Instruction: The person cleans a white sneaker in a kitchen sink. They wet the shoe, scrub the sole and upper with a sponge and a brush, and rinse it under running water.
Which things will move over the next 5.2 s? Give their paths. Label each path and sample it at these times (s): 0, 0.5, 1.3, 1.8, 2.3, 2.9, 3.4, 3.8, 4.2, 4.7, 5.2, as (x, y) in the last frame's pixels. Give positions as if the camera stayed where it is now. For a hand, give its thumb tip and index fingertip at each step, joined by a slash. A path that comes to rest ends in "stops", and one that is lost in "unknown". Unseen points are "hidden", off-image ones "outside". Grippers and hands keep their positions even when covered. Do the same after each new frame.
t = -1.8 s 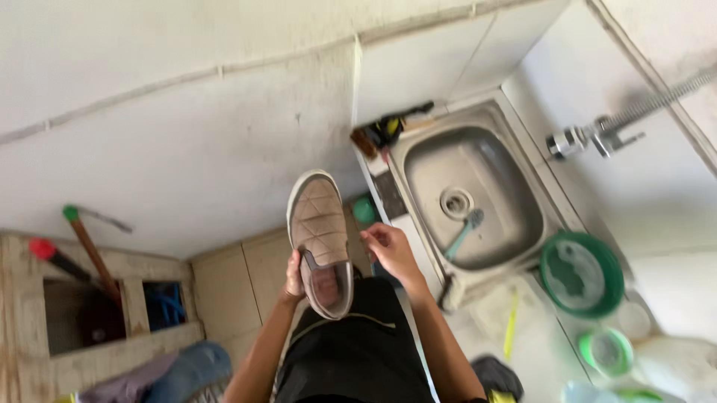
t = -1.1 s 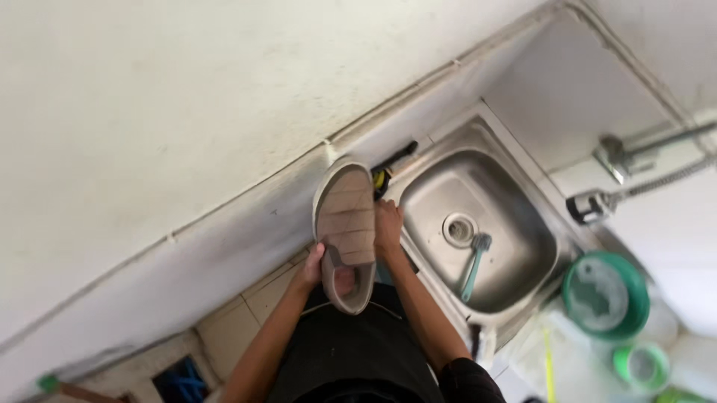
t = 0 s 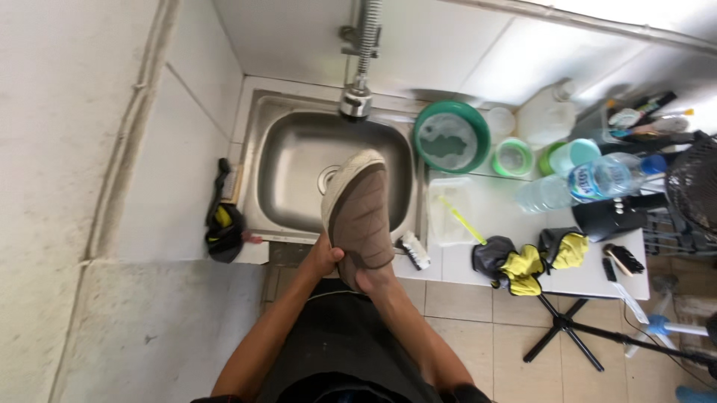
taupe slip-on sneaker with white sole: (358, 218) (285, 179) (363, 228) (369, 243) (399, 254) (434, 254) (424, 259) (329, 238) (282, 244) (233, 250) (237, 246)
brown-bristled wooden brush: hidden (315, 236) hidden hidden hidden (536, 249) stops
left hand: (355, 251)/(355, 203) (289, 209)/(278, 179) (332, 245)/(348, 189) (339, 259)/(358, 206) (372, 274)/(396, 223) (409, 284)/(426, 225) (399, 273)/(399, 232) (290, 261)/(277, 210) (252, 284)/(224, 237) (242, 285)/(212, 255) (248, 278)/(223, 245)
right hand: (350, 242)/(354, 221) (313, 244)/(321, 254) (339, 226)/(345, 226) (365, 235)/(366, 231) (395, 275)/(391, 255) (535, 251)/(550, 252) (452, 276)/(451, 247) (385, 237)/(376, 224) (329, 220)/(322, 224) (219, 196)/(243, 176) (223, 198)/(242, 183)

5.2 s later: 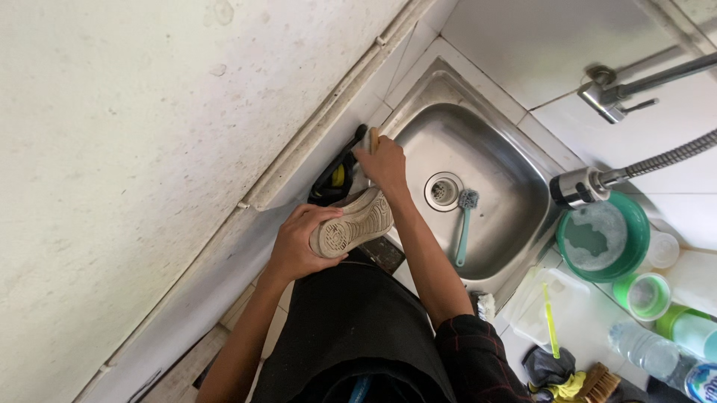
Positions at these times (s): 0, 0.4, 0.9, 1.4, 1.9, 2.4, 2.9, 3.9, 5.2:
taupe slip-on sneaker with white sole: (354, 225) (360, 214) (429, 217) (436, 221) (419, 204) (426, 215) (426, 215) (421, 206) (442, 216)
small light wooden scrub brush: (373, 140) (392, 143) (499, 141) (655, 138) (513, 199) (498, 207) (520, 191) (512, 195) (607, 147)
chrome faucet lever: (639, 106) (639, 106) (639, 106) (648, 117) (625, 110) stops
left hand: (347, 259)/(344, 218) (351, 251)/(346, 210) (407, 247)/(423, 207) (414, 251)/(440, 210) (400, 235)/(421, 192) (410, 241)/(434, 203) (410, 241)/(433, 206) (404, 233)/(430, 199) (426, 244)/(452, 207)
right hand: (357, 158)/(377, 148) (390, 156)/(397, 151) (531, 172)/(547, 160) (615, 129)/(675, 105) (536, 191)/(518, 175) (529, 196)/(505, 196) (591, 178)/(558, 178) (509, 183)/(496, 203) (597, 142)/(619, 133)

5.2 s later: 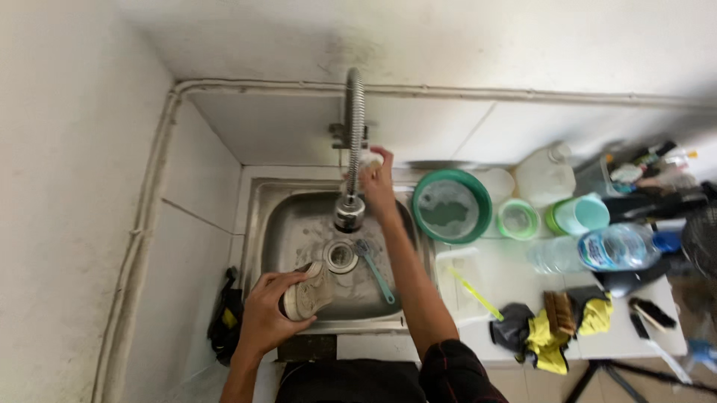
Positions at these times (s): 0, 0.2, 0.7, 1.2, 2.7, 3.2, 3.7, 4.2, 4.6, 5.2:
taupe slip-on sneaker with white sole: (308, 292) (345, 283) (374, 263) (380, 260) (376, 261) (311, 302) (272, 366) (280, 375) (274, 385) (266, 401)
small light wooden scrub brush: (371, 166) (378, 237) (439, 203) (442, 201) (443, 198) (442, 195) (283, 360) (278, 377) (266, 395) (284, 376)
left hand: (315, 323)/(307, 281) (347, 314)/(340, 274) (376, 293)/(376, 256) (381, 289)/(384, 255) (379, 294)/(379, 254) (312, 344)/(284, 301) outside/(249, 363) outside/(259, 376) outside/(258, 385) outside/(252, 392)
right hand: (361, 168)/(370, 153) (370, 238)/(379, 231) (426, 214)/(447, 196) (434, 217)/(443, 197) (434, 209)/(448, 192) (437, 199)/(437, 182) (284, 382)/(286, 374) outside/(278, 377) outside/(263, 394) (278, 380)/(280, 368)

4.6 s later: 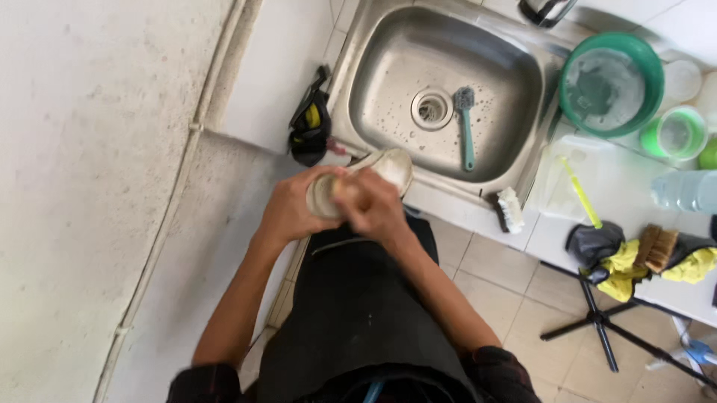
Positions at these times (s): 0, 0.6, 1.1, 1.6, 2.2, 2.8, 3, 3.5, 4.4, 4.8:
taupe slip-on sneaker with white sole: (358, 184) (345, 195) (348, 191) (337, 186) (333, 190) (334, 192) (333, 192) (336, 193) (338, 188) (336, 186)
small light wooden scrub brush: (346, 190) (369, 181) (338, 195) (340, 174) (339, 169) (352, 187) (358, 177) (367, 183) (361, 175) (346, 177)
left hand: (346, 230)/(343, 177) (338, 234)/(334, 181) (345, 237)/(334, 185) (333, 225)/(323, 173) (329, 227)/(318, 176) (322, 228)/(312, 178) (322, 229)/(310, 179) (321, 234)/(311, 182) (328, 227)/(320, 173) (332, 225)/(327, 172)
right hand: (332, 201)/(342, 189) (363, 182)/(366, 172) (319, 206)/(327, 185) (332, 180)/(342, 185) (322, 179)/(327, 162) (349, 208)/(360, 213) (359, 179)/(360, 182) (352, 213)/(360, 204) (349, 176)/(356, 167) (332, 185)/(341, 167)

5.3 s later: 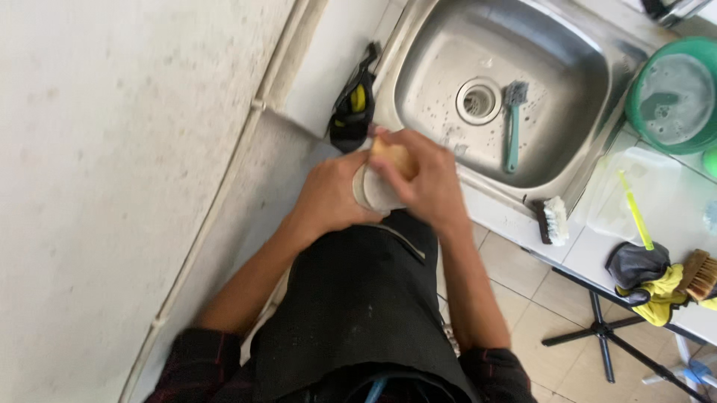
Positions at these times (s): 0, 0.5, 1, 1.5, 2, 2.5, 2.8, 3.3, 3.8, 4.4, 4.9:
taupe slip-on sneaker with white sole: (388, 184) (393, 172) (376, 184) (377, 181) (375, 184) (374, 182) (372, 183) (373, 184) (376, 188) (389, 187) (391, 185)
small light wooden scrub brush: (392, 157) (365, 201) (423, 168) (438, 157) (394, 201) (444, 165) (444, 158) (412, 203) (457, 165) (379, 193) (342, 207)
left hand: (386, 220)/(379, 169) (364, 219)/(363, 160) (359, 226)/(355, 169) (356, 222)/(347, 169) (351, 226)/(337, 178) (351, 221)/(332, 177) (348, 223)/(330, 178) (346, 224)/(332, 176) (348, 234)/(335, 181) (368, 226)/(368, 171) (376, 237)/(366, 174)
right hand: (364, 169)/(374, 144) (348, 216)/(355, 190) (411, 168)/(410, 162) (427, 157)/(438, 147) (383, 214)/(388, 205) (430, 167)/(444, 154) (429, 157)/(439, 147) (403, 209)/(410, 213) (445, 158)/(449, 165) (363, 207)/(373, 186) (335, 225)/(338, 194)

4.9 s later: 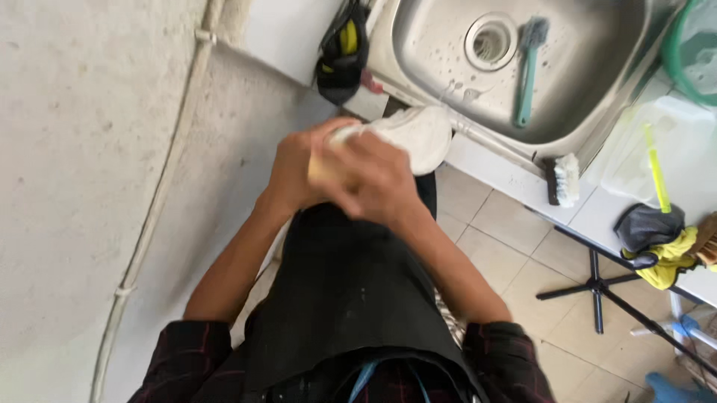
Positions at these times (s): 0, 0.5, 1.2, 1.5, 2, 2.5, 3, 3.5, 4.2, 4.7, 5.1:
taupe slip-on sneaker with white sole: (387, 143) (380, 158) (376, 154) (389, 145) (380, 150) (381, 157) (390, 145) (387, 150) (385, 142) (381, 144) (375, 150)
small light wooden scrub brush: (330, 168) (392, 136) (403, 151) (362, 182) (418, 145) (433, 121) (367, 178) (371, 134) (389, 146) (448, 116) (441, 107)
left hand: (369, 201)/(358, 130) (376, 205)/(362, 142) (360, 202)/(349, 139) (379, 198)/(364, 135) (364, 201)/(357, 134) (360, 200)/(351, 138) (368, 200)/(357, 134) (375, 196)/(358, 136) (368, 194)/(364, 124) (355, 192)/(348, 129) (352, 196)/(339, 137)
right hand: (323, 189)/(325, 153) (367, 142)/(383, 121) (396, 161)/(398, 155) (339, 199)/(348, 171) (410, 155)/(427, 158) (422, 124)/(423, 123) (345, 193)/(355, 166) (342, 143)/(355, 114) (379, 154)/(383, 154) (433, 116)/(447, 110) (431, 110)/(442, 101)

